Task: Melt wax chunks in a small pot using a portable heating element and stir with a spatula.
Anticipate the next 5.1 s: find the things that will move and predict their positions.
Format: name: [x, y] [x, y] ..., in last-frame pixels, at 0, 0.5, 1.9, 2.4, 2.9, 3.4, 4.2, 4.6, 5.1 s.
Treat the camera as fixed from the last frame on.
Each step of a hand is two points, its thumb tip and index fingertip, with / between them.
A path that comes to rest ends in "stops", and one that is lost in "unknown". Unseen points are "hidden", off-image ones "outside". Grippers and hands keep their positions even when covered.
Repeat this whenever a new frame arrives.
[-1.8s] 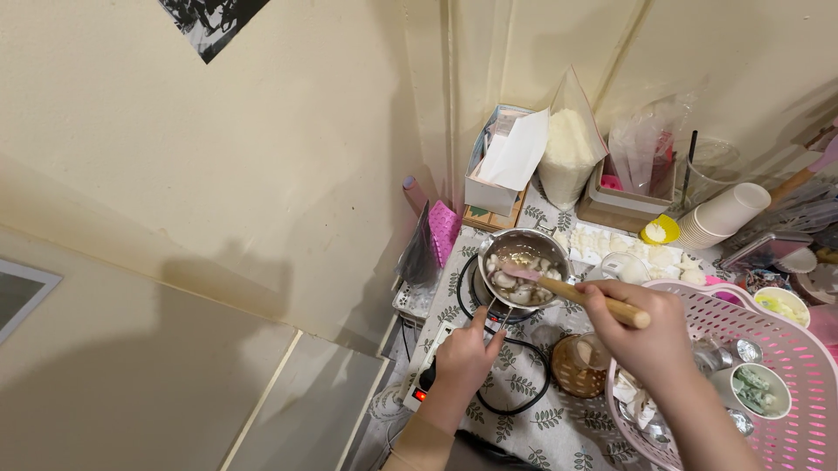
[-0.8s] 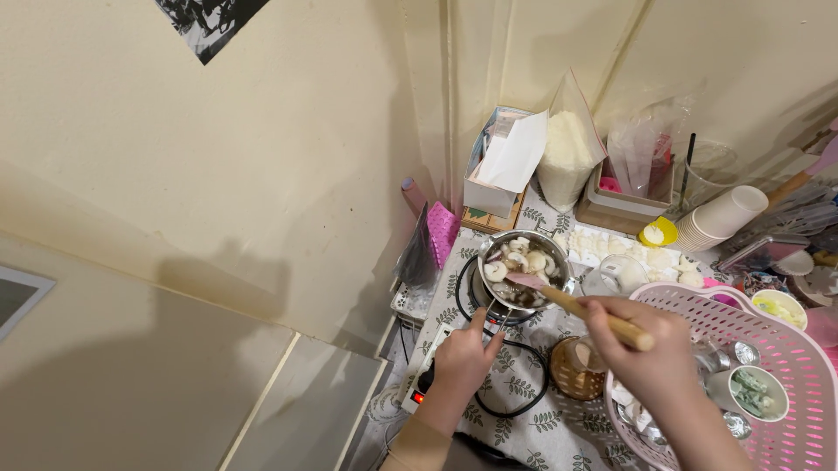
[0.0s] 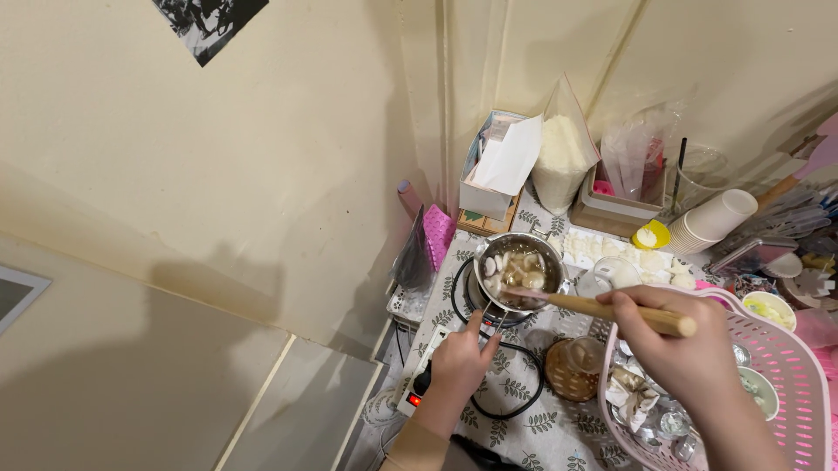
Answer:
pink spatula with wooden handle: [596, 307] [567, 309] [578, 308] [592, 300] [562, 305] [582, 305] [561, 309] [580, 307] [584, 312]
right hand: [619, 301]/[610, 297] [573, 310]/[575, 307] [588, 301]/[587, 303] [608, 297]/[604, 293] [573, 305]/[569, 299] [589, 299]/[590, 298] [572, 313]/[571, 306] [585, 305]/[588, 304] [592, 311]/[592, 311]

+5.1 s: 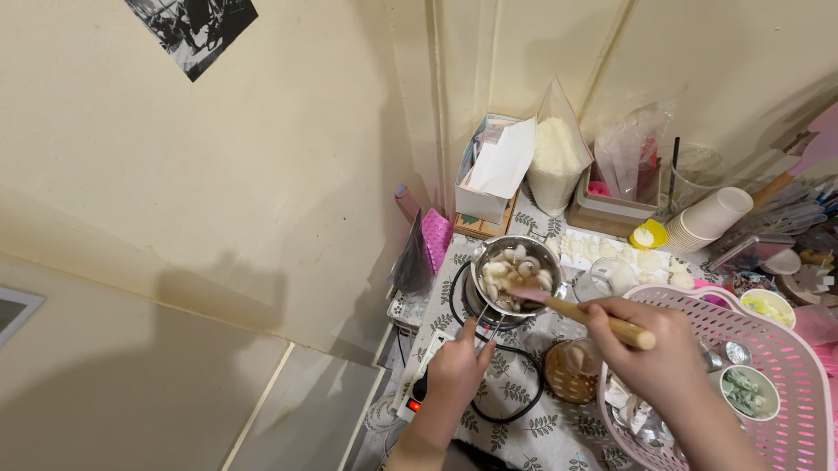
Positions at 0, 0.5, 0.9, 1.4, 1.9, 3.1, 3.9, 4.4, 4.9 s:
pink spatula with wooden handle: [579, 314] [576, 322] [544, 319] [540, 313] [552, 311] [560, 320] [557, 322] [542, 315] [563, 313]
right hand: [586, 313]/[587, 312] [579, 321]/[580, 323] [556, 323]/[553, 318] [550, 318]/[549, 310] [562, 318]/[559, 310] [565, 328]/[566, 322] [560, 330]/[557, 319] [549, 325]/[548, 315] [562, 320]/[565, 310]

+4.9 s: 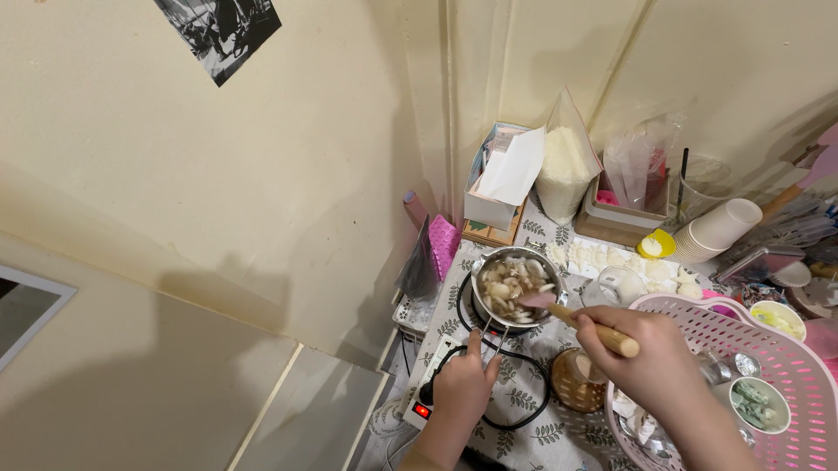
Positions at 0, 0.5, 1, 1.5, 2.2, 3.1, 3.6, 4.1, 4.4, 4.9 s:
pink spatula with wooden handle: [575, 321] [559, 326] [566, 312] [576, 330] [575, 316] [572, 328] [564, 315] [590, 318] [557, 316] [585, 316]
right hand: [574, 327]/[577, 318] [569, 327]/[569, 325] [572, 319]/[573, 310] [582, 328]/[579, 324] [586, 313]/[583, 311] [582, 330]/[580, 319] [568, 323]/[567, 314] [599, 320]/[595, 313] [568, 322]/[564, 316] [582, 320]/[586, 315]

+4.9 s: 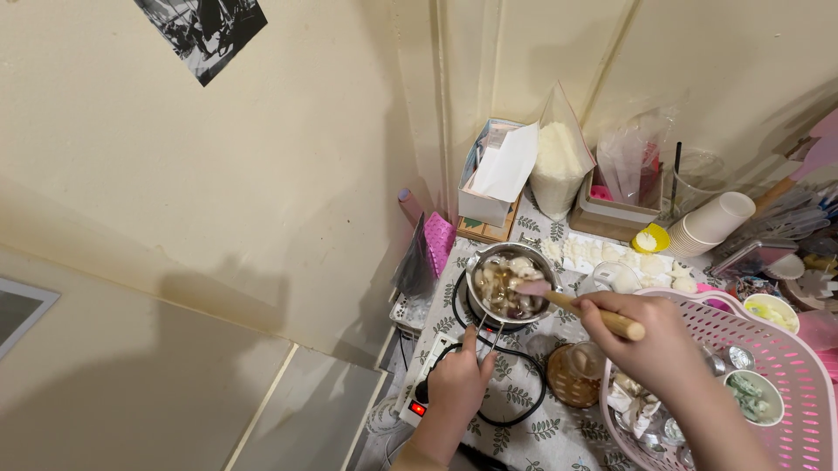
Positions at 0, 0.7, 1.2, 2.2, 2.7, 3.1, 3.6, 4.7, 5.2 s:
pink spatula with wooden handle: [579, 307] [575, 307] [587, 319] [559, 311] [581, 312] [558, 323] [550, 312] [578, 311] [581, 319]
right hand: [576, 311]/[580, 307] [579, 311]/[581, 308] [601, 318]/[596, 317] [567, 316]/[564, 310] [584, 313]/[584, 312] [569, 325]/[567, 323] [557, 318]/[553, 312] [584, 310]/[583, 310] [592, 319]/[587, 318]

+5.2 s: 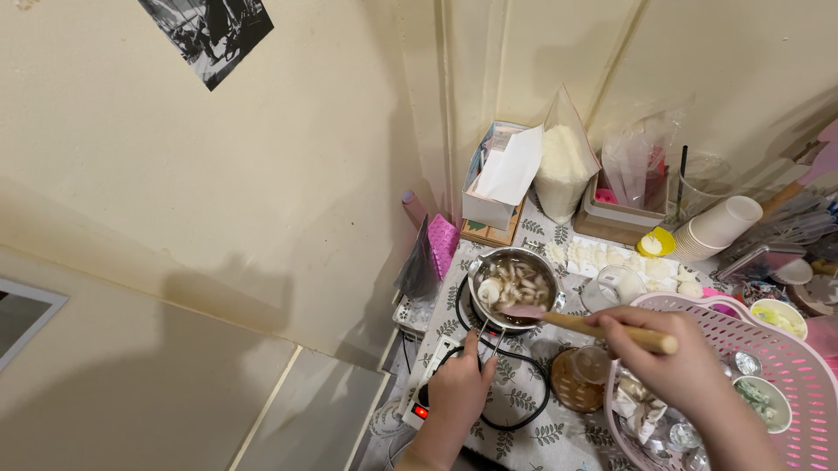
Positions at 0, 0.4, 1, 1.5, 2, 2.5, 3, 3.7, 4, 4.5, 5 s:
pink spatula with wooden handle: [585, 326] [567, 323] [583, 313] [588, 322] [595, 328] [592, 336] [581, 327] [574, 331] [606, 332] [587, 335] [574, 327]
right hand: [597, 326]/[592, 324] [576, 328]/[575, 322] [602, 316]/[589, 309] [608, 321]/[597, 316] [612, 328]/[597, 321] [611, 338]/[595, 332] [600, 329]/[587, 319] [590, 338]/[579, 326] [622, 333]/[608, 327] [603, 332]/[589, 326] [585, 332]/[577, 322]

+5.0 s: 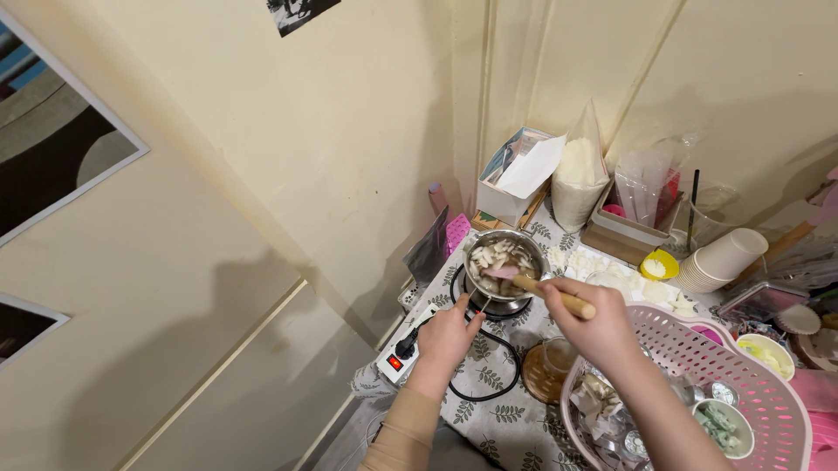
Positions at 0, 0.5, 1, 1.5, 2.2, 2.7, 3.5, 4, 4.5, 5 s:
pink spatula with wooden handle: [540, 289] [554, 293] [548, 308] [534, 308] [537, 310] [534, 299] [537, 301] [544, 294] [558, 302] [534, 303]
right hand: [547, 293]/[544, 287] [559, 297]/[556, 292] [560, 310]/[551, 307] [539, 321]/[538, 311] [541, 317]/[538, 313] [538, 310]/[537, 299] [542, 311]/[537, 302] [548, 304]/[547, 297] [561, 302]/[560, 301] [544, 309]/[540, 301]

